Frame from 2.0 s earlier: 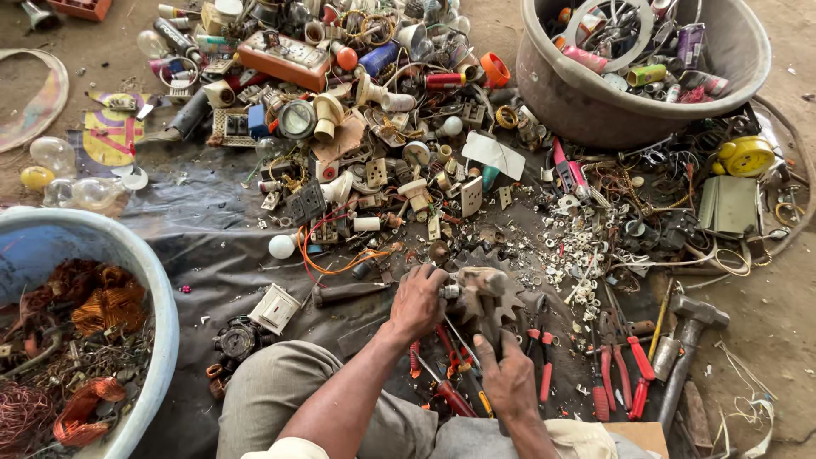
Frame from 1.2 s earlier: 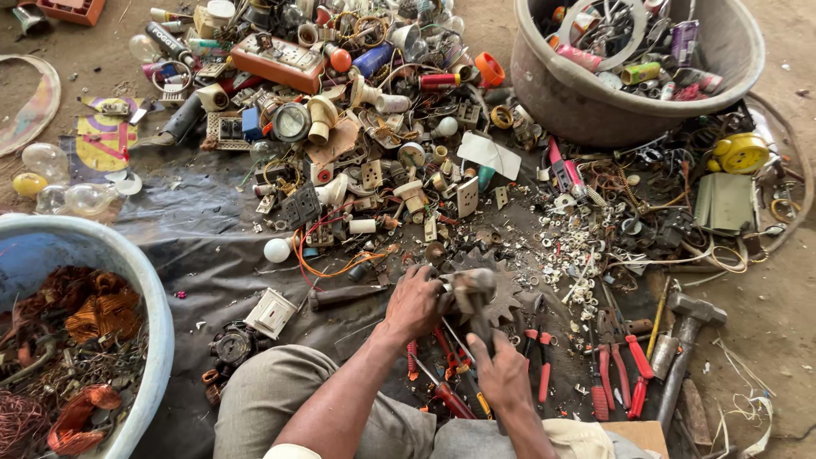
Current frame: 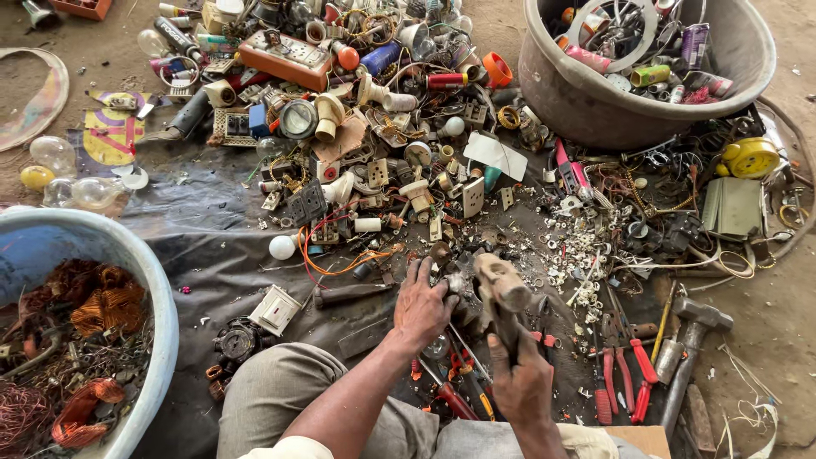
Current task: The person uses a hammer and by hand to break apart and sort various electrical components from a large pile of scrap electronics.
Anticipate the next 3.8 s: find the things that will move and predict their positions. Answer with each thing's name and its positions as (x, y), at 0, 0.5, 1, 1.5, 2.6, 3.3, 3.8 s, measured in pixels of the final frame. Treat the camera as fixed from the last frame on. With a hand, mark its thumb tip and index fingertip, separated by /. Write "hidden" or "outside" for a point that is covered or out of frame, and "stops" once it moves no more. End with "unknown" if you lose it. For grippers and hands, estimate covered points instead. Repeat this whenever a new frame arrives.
short hammer with rusty head: (505, 312) (511, 321) (506, 320) (497, 310) (488, 306) (511, 307) (487, 310)
metal bulb cap with white insert: (454, 283) (428, 265) (451, 278) (453, 273) (451, 281) stops
left hand: (457, 299)/(446, 284) (428, 266)/(431, 261) (443, 276)/(445, 272) (444, 276)/(444, 276) stops
right hand: (494, 339)/(504, 327) (505, 326)/(495, 336) (500, 326)/(491, 337) (487, 333)/(488, 336) (485, 329)/(499, 320) (503, 332)/(508, 316) (484, 328)/(497, 323)

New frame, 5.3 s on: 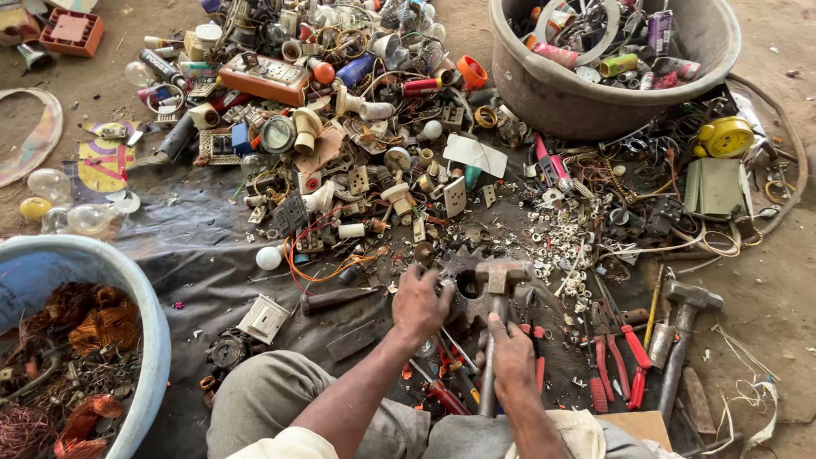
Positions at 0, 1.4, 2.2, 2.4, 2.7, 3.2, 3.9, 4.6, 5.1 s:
short hammer with rusty head: (496, 312) (486, 316) (476, 326) stops
clear glass light bulb: (426, 347) (426, 347) (426, 347) (426, 347) (426, 347) (426, 347) (404, 356) (132, 210) (112, 221)
metal bulb cap with white insert: (440, 288) (412, 260) (446, 316) (448, 310) (451, 313) (458, 317) (469, 325) (472, 312) (431, 344)
left hand: (450, 290)/(436, 276) (411, 256)/(409, 257) (439, 315)/(446, 321) (444, 307)/(450, 319) (395, 257)/(398, 265) (394, 248)/(396, 254) (420, 354)/(416, 343) (203, 215)/(175, 207) (323, 273)/(322, 273)
right hand: (493, 315)/(484, 328) (467, 324)/(483, 333) (451, 320)/(451, 304) (447, 322)/(448, 306) (454, 319)/(453, 308) (446, 287)/(445, 295) (469, 333)/(475, 315) (475, 319)/(479, 304) (437, 347)/(436, 333)

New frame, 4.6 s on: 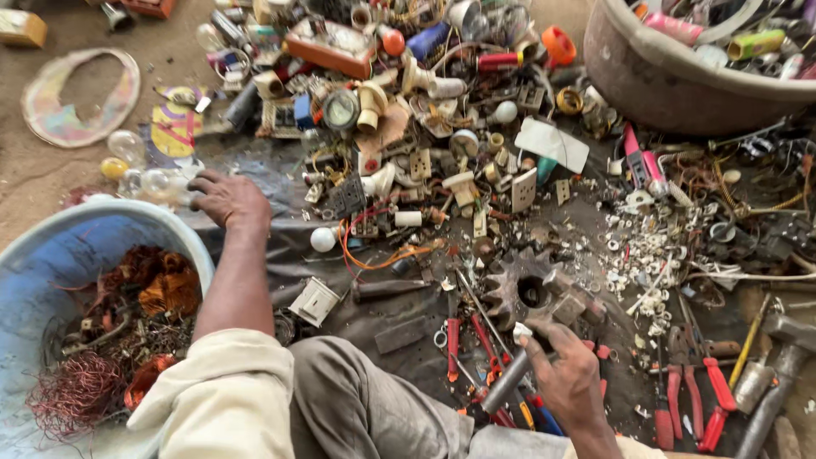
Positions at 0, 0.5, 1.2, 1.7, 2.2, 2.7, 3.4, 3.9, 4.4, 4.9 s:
short hammer with rusty head: (538, 342) (538, 342) (532, 338) (542, 338) (522, 317) (516, 320) (519, 316) (514, 319) (517, 317) (522, 320)
clear glass light bulb: (182, 189) (162, 200) stops
small white light bulb: (324, 238) (324, 238) (368, 252) (470, 299) (473, 290) stops
metal bulb cap with white insert: (522, 331) (471, 358) hidden hidden hidden hidden hidden hidden hidden hidden
left hand: (249, 195)/(223, 186) (363, 269)/(363, 267) (381, 255)/(369, 243) (466, 310)/(465, 280) (468, 301)/(467, 272) (478, 293)/(466, 270) (471, 295)/(466, 267) stops
right hand: (525, 340)/(530, 323) (478, 362)/(477, 346) (506, 362)/(532, 347) (518, 344)/(524, 350) (508, 352)/(510, 353) (502, 356)/(511, 357) (508, 354)/(519, 351) (506, 344)/(527, 334) (508, 349)/(522, 342) (514, 357)/(523, 355)

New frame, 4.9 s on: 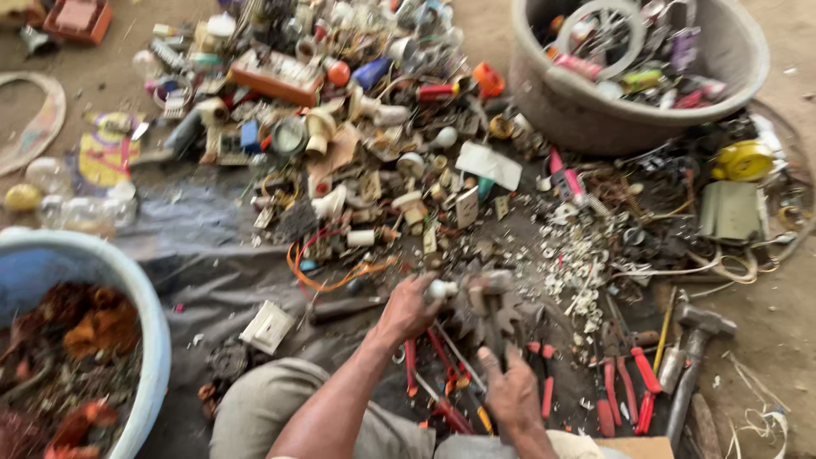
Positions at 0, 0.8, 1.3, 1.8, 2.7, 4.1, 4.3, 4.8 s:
short hammer with rusty head: (488, 316) (477, 315) (479, 316) (481, 315) (481, 314) (501, 325) (511, 335) (509, 337)
small white light bulb: (440, 289) (445, 285) (448, 287) (447, 288) (454, 287) (146, 241) (104, 237) (135, 246)
left hand: (440, 297)/(435, 269) (438, 297)/(434, 270) (425, 301)/(439, 276) (428, 303)/(436, 275) (449, 305)/(438, 277) (192, 221)/(164, 231) (160, 222)/(129, 233) (313, 206)/(293, 197)
right hand: (483, 351)/(491, 350) (472, 347)/(481, 344) (474, 347)/(487, 343) (477, 349)/(485, 347) (479, 345)/(491, 334) (496, 347)/(489, 352) (505, 354)/(498, 358) (508, 344)/(502, 350)

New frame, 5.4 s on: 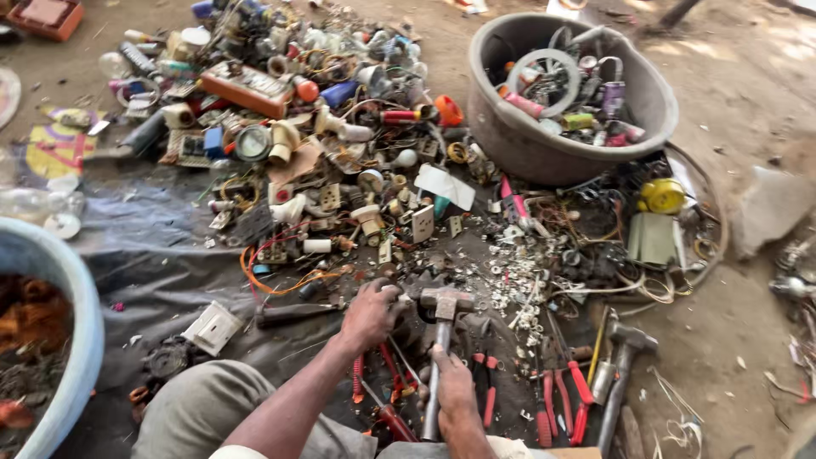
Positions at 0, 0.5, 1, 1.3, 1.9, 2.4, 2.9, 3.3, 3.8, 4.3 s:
short hammer with rusty head: (441, 338) (432, 320) (425, 316) (432, 312) (439, 310) (437, 312) (428, 313) (446, 330) (441, 339) (454, 337)
small dark metal socket piece: (402, 300) (396, 298) (397, 295) (401, 295) (407, 284) (403, 287) (398, 285) (391, 295) (404, 314) (413, 338)
left hand: (405, 306)/(400, 294) (391, 307)/(387, 264) (394, 310)/(387, 263) (401, 301)/(396, 291) (400, 306)/(399, 264) (400, 305)/(397, 259) (397, 303)/(392, 260) (398, 304)/(396, 286) (407, 323)/(404, 301) (410, 344)/(413, 324)
right hand: (437, 349)/(430, 358) (425, 349)/(438, 337) (421, 345)/(438, 337) (428, 343)/(433, 340) (431, 344)/(440, 335) (430, 349)/(440, 341) (427, 345)/(434, 342) (442, 344)/(437, 356) (429, 341)/(445, 323) (420, 341)/(421, 331)

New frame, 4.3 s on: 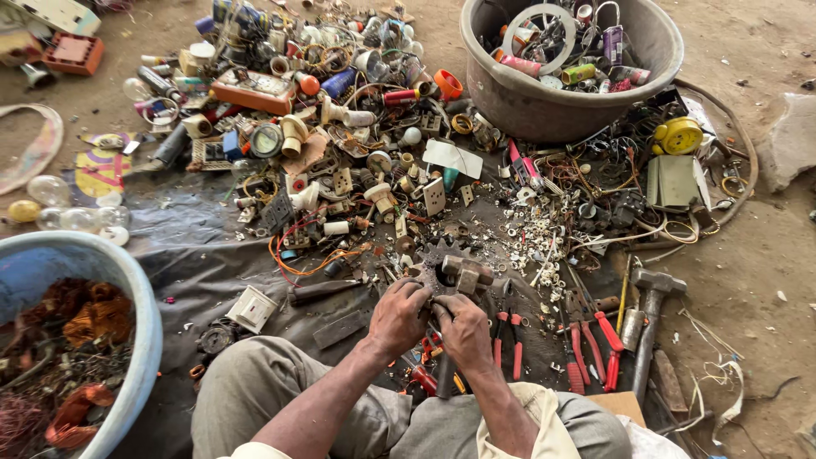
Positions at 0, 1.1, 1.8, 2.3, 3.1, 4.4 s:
small dark metal socket piece: (430, 303) (391, 290) (418, 312) (429, 284) (352, 253) (361, 258)
left hand: (428, 309)/(430, 290) (391, 289)/(391, 287) (426, 311)/(424, 314) (434, 291)/(427, 277) (358, 256)/(353, 253) (368, 260)/(357, 254)
right hand: (437, 305)/(437, 297) (442, 317)/(440, 297) (429, 335)/(421, 310) (433, 343)/(435, 330) (446, 287)/(437, 280) (450, 332)/(460, 309)

